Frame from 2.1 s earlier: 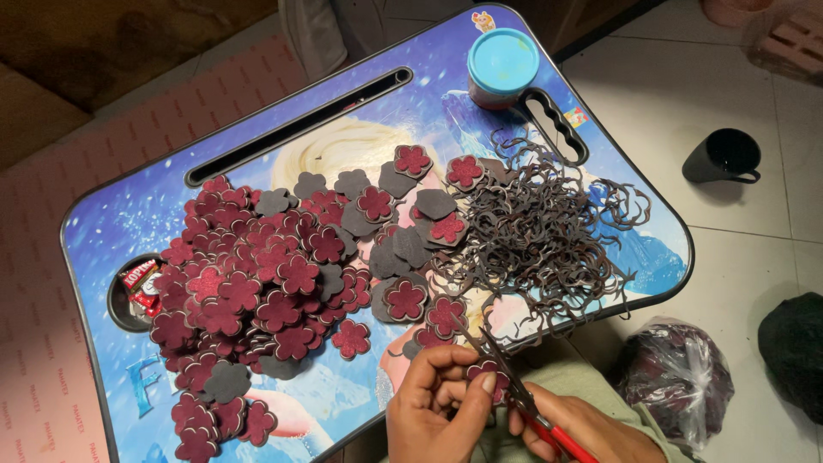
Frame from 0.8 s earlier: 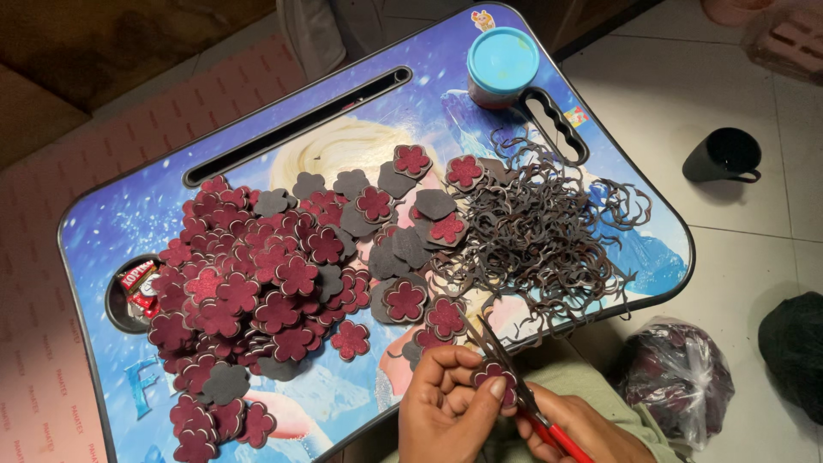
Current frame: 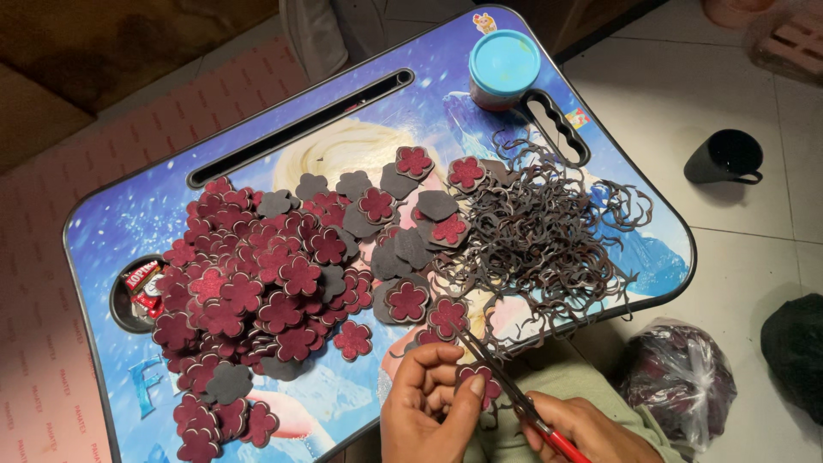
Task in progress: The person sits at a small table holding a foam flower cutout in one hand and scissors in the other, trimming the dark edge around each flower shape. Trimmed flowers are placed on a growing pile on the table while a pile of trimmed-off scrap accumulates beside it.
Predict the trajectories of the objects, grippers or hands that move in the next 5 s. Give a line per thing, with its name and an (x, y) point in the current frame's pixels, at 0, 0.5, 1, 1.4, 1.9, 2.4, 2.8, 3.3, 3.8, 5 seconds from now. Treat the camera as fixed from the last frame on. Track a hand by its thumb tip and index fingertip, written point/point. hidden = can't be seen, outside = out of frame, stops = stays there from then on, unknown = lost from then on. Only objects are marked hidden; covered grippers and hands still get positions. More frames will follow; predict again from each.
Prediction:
maroon foam flower cutout: (478, 385) (485, 382) (481, 379) (471, 376) (464, 372) (461, 370) (483, 378) (499, 384) stops
left hand: (475, 382)/(457, 353) (488, 383)/(465, 353) (483, 380)/(463, 350) (472, 378)/(450, 347) (463, 372)/(435, 340) (455, 371)/(427, 339) (480, 383)/(455, 348) (502, 384)/(480, 357) (496, 389)/(488, 367) (504, 387)/(486, 368)
right hand: (535, 460)/(519, 429) (529, 458)/(510, 424) (532, 447)/(519, 431) (533, 458)/(520, 434) outside/(551, 451) outside/(554, 453) outside/(509, 421) (538, 454)/(504, 385) (541, 457)/(504, 388) (539, 444)/(501, 386)

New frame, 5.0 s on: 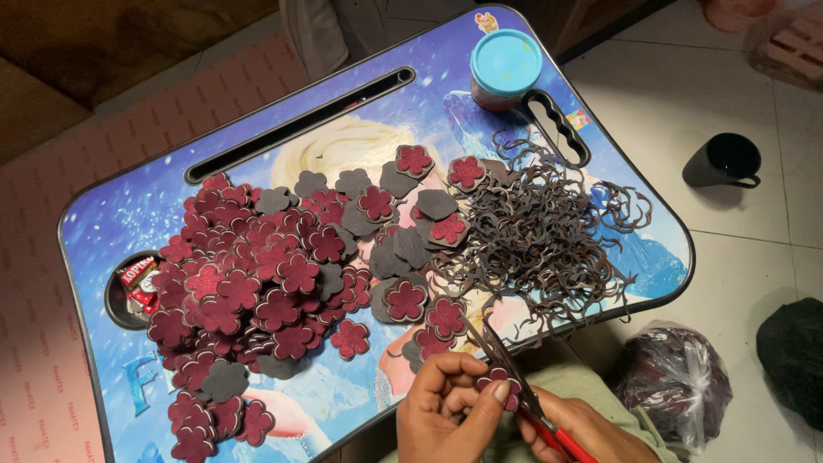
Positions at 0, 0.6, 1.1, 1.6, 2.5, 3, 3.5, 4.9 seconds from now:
maroon foam flower cutout: (499, 390) (484, 383) (489, 389) (479, 385) (473, 379) (484, 389) (477, 385) (503, 387)
left hand: (500, 389)/(482, 370) (484, 379)/(466, 355) (492, 386)/(470, 357) (483, 386)/(460, 350) (481, 383)/(447, 340) (495, 396)/(456, 343) (480, 393)/(439, 331) (504, 391)/(482, 359)
right hand: (534, 446)/(496, 388) (532, 453)/(503, 414) (530, 460)/(494, 388) (531, 461)/(498, 413) outside/(533, 443) (535, 452)/(524, 432) outside/(534, 445) (526, 449)/(497, 385)

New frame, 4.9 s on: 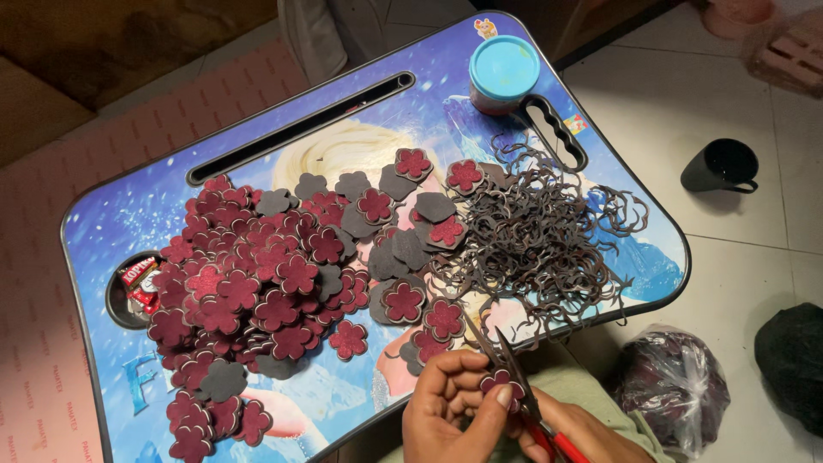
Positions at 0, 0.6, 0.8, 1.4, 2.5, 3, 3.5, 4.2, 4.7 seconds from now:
red-handled scissors: (529, 401) (533, 402) (532, 402) (530, 403) (525, 407) (525, 416) (526, 421) (530, 405) (529, 408)
maroon foam flower cutout: (502, 390) (510, 390) (507, 391) (491, 389) (484, 389) (474, 384) (470, 385) (497, 391) (495, 392)
left hand: (502, 393)/(480, 362) (513, 393)/(496, 372) (508, 395)/(491, 371) (489, 387)/(480, 364) (484, 389)/(461, 355) (470, 383)/(442, 346) (458, 379)/(428, 340) (494, 394)/(468, 354) (493, 394)/(473, 368)
right hand: (524, 452)/(496, 387) (529, 439)/(499, 385) (529, 446)/(501, 394) (541, 461)/(534, 437) outside/(509, 421) outside/(548, 454) outside/(554, 456) outside/(501, 393) outside/(505, 401)

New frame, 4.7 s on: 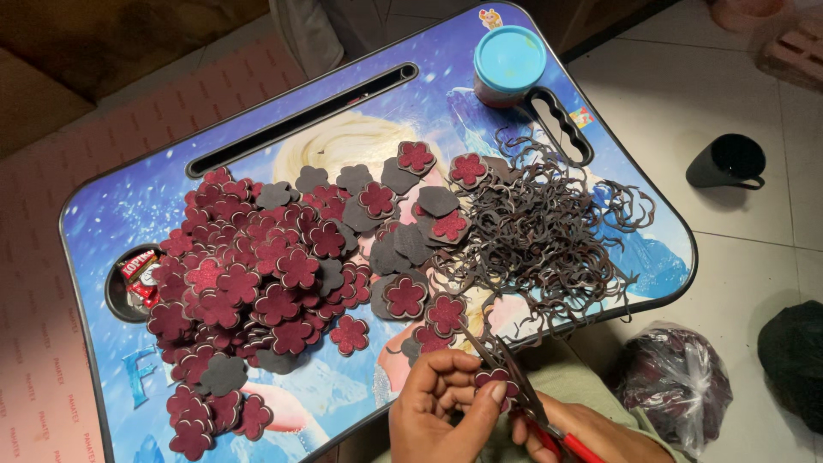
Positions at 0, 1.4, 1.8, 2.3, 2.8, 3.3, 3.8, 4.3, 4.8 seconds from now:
red-handled scissors: (530, 403) (528, 396) (530, 395) (542, 361) (540, 345) (547, 349) (543, 367) (551, 399) (622, 364)
maroon foam flower cutout: (496, 387) (498, 387) (490, 383) (458, 336) (440, 321) (293, 332) stops
maroon foam flower cutout: (446, 314) (446, 314) (446, 314) (446, 314) (446, 314) (446, 314) (446, 314) (432, 316) (419, 317)
left hand: (495, 389)/(474, 363) (501, 387)/(485, 368) (488, 383)/(478, 362) (437, 347)/(428, 314) (414, 338)/(414, 302) (406, 323)/(378, 296) (431, 315)/(414, 292) (459, 333)/(447, 320) (435, 336)/(400, 297)
right hand: outside/(505, 396) (537, 451)/(496, 393) (536, 451)/(507, 408) (600, 418)/(533, 407) (577, 372)/(528, 345) (543, 342)/(523, 345) (537, 352)/(523, 351) (552, 365)/(541, 356) (572, 373)/(561, 352)

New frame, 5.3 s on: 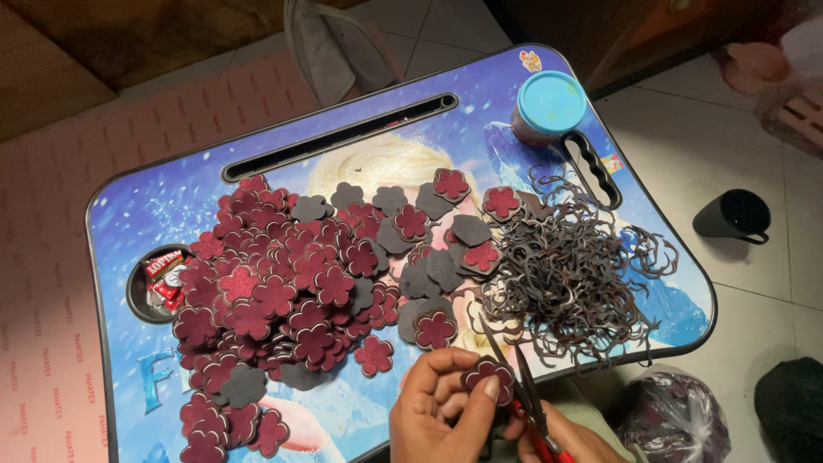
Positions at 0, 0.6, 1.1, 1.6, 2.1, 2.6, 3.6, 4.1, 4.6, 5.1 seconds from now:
red-handled scissors: (532, 409) (531, 404) (528, 415) (526, 420) (529, 424) (528, 427) (531, 443) (530, 428) stops
maroon foam flower cutout: (490, 381) (504, 385) (495, 390) (488, 391) (496, 398) (492, 398) (479, 395) (507, 407) stops
left hand: (488, 380)/(472, 354) (501, 396)/(473, 352) (493, 398)/(464, 348) (489, 397)/(458, 348) (497, 405)/(468, 353) (486, 404)/(457, 348) (472, 400)/(441, 346) (498, 413)/(476, 363) (504, 412)/(487, 380) (498, 410)/(482, 378)
right hand: (529, 453)/(508, 396) (530, 455)/(512, 396) outside/(525, 456) outside/(517, 454) outside/(501, 421) outside/(514, 444) outside outside/(500, 421) outside/(504, 419) outside/(510, 426)

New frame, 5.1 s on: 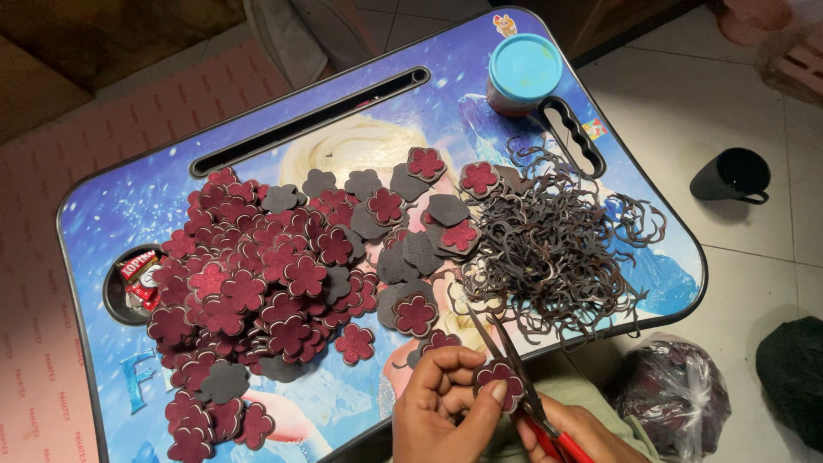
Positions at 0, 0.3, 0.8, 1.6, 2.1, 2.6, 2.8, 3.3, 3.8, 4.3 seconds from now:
red-handled scissors: (531, 403) (529, 403) (529, 407) (527, 406) (523, 415) (522, 416) (523, 420) (524, 423) (533, 408) (532, 406)
maroon foam flower cutout: (499, 385) (489, 383) (481, 380) (479, 387) (469, 381) (476, 390) (473, 388) (471, 388) (505, 392) (500, 390)
left hand: (495, 389)/(478, 359) (487, 389)/(468, 355) (481, 382)/(455, 343) (484, 389)/(454, 339) (469, 382)/(433, 330) (475, 388)/(438, 328) (473, 387)/(432, 328) (472, 388)/(436, 332) (503, 395)/(479, 359) (499, 393)/(484, 367)
right hand: (536, 456)/(511, 403) (535, 456)/(507, 419) (540, 461)/(541, 448) outside/(510, 427) outside/(527, 446) outside/(513, 439) outside/(530, 454) outside/(530, 452) (530, 449)/(502, 398) (533, 458)/(500, 392)

